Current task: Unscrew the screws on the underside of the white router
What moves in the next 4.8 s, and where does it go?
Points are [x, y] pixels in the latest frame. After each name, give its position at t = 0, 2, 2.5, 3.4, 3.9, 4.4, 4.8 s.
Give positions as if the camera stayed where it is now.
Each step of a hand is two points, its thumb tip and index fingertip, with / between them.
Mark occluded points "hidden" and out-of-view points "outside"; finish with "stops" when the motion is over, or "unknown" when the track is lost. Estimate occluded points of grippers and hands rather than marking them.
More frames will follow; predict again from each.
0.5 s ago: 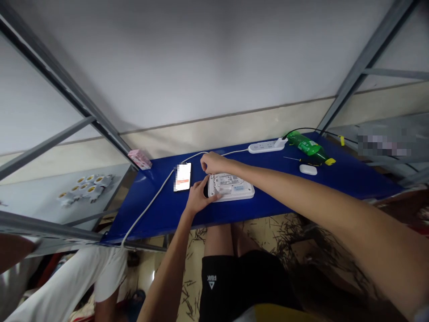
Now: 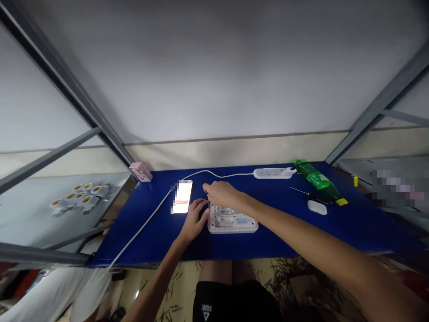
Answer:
left hand: [211, 211]/[212, 202] [218, 236]/[222, 192] [218, 238]/[221, 192] [219, 237]/[222, 193] [219, 236]/[223, 197] stops
right hand: [209, 196]/[206, 195] [217, 197]/[213, 199] [217, 198]/[214, 196] [219, 199]/[215, 197] [220, 202]/[221, 201] [221, 204]/[222, 203] [223, 196]/[219, 201]

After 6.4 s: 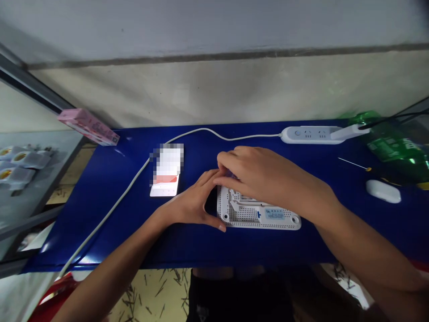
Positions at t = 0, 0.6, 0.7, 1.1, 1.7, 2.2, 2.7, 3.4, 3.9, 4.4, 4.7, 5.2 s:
purple-handled screwdriver: hidden [229, 169] [229, 167] [242, 160] [226, 175] hidden hidden [226, 178] [228, 175] [231, 173] [231, 169] [233, 169]
right hand: [223, 177]/[228, 181] [222, 175]/[219, 172] [223, 173]/[217, 170] [231, 169]/[226, 162] [227, 179]/[227, 180] [224, 177]/[227, 183] [230, 177]/[227, 183] [231, 176]/[226, 181] [228, 175]/[224, 176] [222, 179]/[226, 181] [220, 176]/[224, 178] [220, 176]/[226, 178]

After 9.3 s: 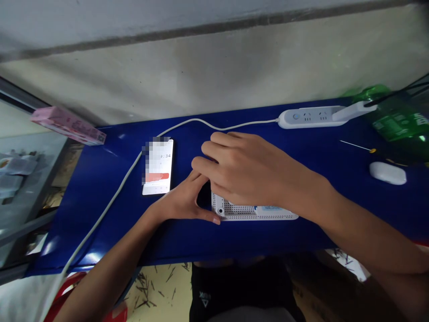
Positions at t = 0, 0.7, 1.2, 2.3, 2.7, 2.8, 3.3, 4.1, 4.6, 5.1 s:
right hand: [211, 166]/[211, 172] [212, 162]/[214, 169] [208, 161]/[209, 165] [212, 159]/[213, 168] [216, 159]/[214, 167] [216, 159]/[213, 167] [212, 167]/[206, 169] [215, 166]/[213, 169] [216, 165]/[216, 170] [221, 174]/[209, 173]

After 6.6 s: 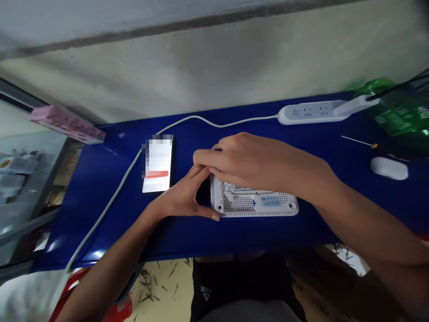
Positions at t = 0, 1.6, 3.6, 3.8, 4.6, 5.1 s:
right hand: [217, 167]/[213, 171] [219, 167]/[219, 175] [220, 168]/[220, 176] [217, 168]/[219, 175] [216, 165]/[210, 168] [217, 163]/[213, 168]

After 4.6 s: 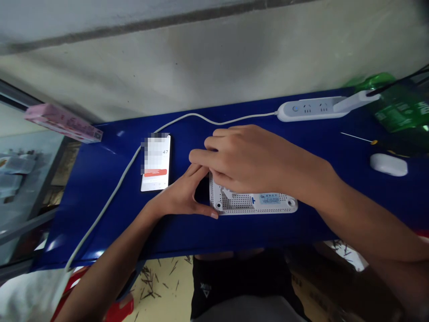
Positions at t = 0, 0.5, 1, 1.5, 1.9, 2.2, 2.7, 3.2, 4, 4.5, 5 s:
right hand: [214, 163]/[208, 166] [216, 160]/[211, 166] [218, 168]/[208, 168] [213, 166]/[200, 167] [212, 160]/[201, 158] [212, 161]/[203, 162] [213, 164]/[206, 166] [211, 167]/[205, 169] [213, 161]/[214, 165] [209, 161]/[207, 166] [207, 163]/[206, 167]

